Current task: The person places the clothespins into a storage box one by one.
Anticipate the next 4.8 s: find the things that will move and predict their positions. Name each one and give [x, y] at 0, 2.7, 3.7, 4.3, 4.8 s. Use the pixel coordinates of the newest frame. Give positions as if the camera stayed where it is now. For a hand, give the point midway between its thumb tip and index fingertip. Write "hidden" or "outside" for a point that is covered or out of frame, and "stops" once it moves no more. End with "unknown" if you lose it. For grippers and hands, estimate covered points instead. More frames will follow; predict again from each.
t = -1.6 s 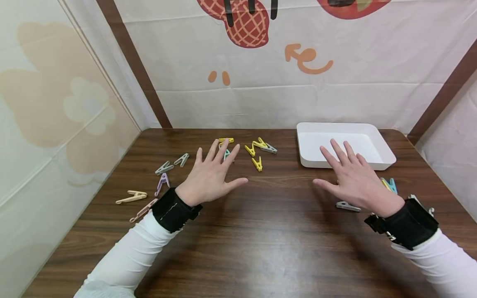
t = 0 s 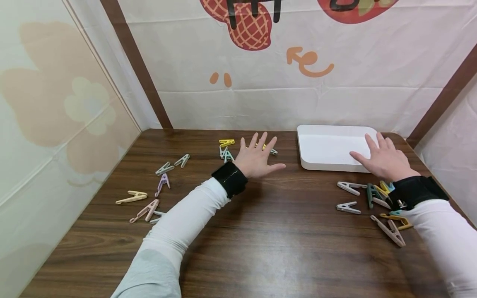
white plastic storage tray: [343, 148] [338, 159] [314, 170] [300, 173] [293, 175]
right hand: [349, 144] [373, 161] [349, 167] [334, 174] [330, 180]

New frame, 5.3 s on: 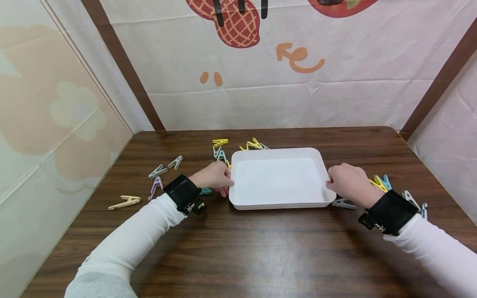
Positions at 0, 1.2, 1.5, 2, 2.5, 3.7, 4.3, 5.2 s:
white plastic storage tray: [281, 178] [275, 185] stops
light gray clothespin: [345, 189] [345, 189] [345, 189] [345, 189] [345, 189] [343, 174] [307, 162] [298, 169]
right hand: [321, 185] [319, 195] [319, 195] [322, 186] [339, 182] [337, 176] [302, 166] [293, 171]

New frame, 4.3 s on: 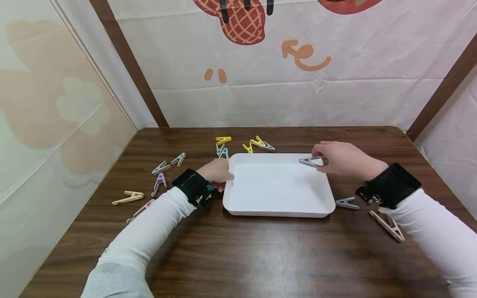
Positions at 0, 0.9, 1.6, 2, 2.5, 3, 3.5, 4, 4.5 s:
light gray clothespin: [311, 161] [301, 168] stops
gray clothespin: [347, 203] [347, 203] [347, 203] [347, 203] [347, 203] [347, 203] [346, 203] [346, 198] [341, 163]
right hand: [306, 165] [296, 171] [295, 171] [296, 167] [316, 165] [335, 194] [335, 205] [338, 200] [333, 168]

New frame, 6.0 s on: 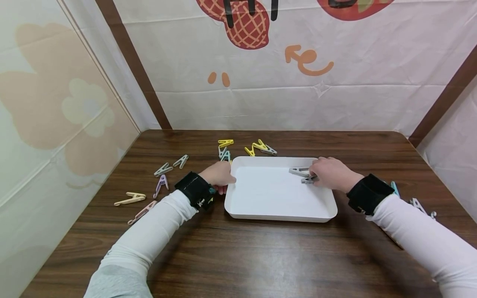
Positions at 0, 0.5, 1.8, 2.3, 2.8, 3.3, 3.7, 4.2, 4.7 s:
dark teal clothespin: hidden hidden [373, 195] [371, 196] [369, 195] [366, 185] [349, 171] [319, 177] [311, 186]
right hand: [304, 182] [309, 170] [365, 194] [363, 200] [364, 204] [361, 194] [342, 178] [314, 182] [305, 190]

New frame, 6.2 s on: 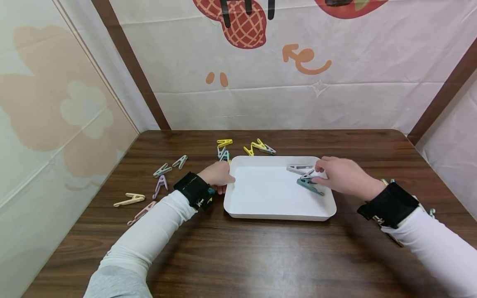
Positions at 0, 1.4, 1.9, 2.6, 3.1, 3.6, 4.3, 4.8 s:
turquoise clothespin: [392, 186] [392, 186] hidden hidden [346, 153] [320, 171] [308, 196] [307, 193]

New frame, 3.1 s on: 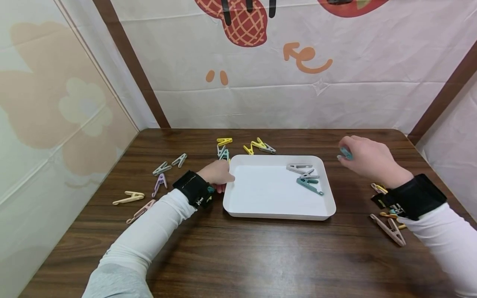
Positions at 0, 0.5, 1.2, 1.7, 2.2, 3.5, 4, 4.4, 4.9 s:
turquoise clothespin: [347, 153] [319, 170] [307, 196] [307, 192] [313, 193] stops
right hand: [330, 154] [304, 172] [296, 200] [298, 195] [297, 193] [379, 181] [374, 186] stops

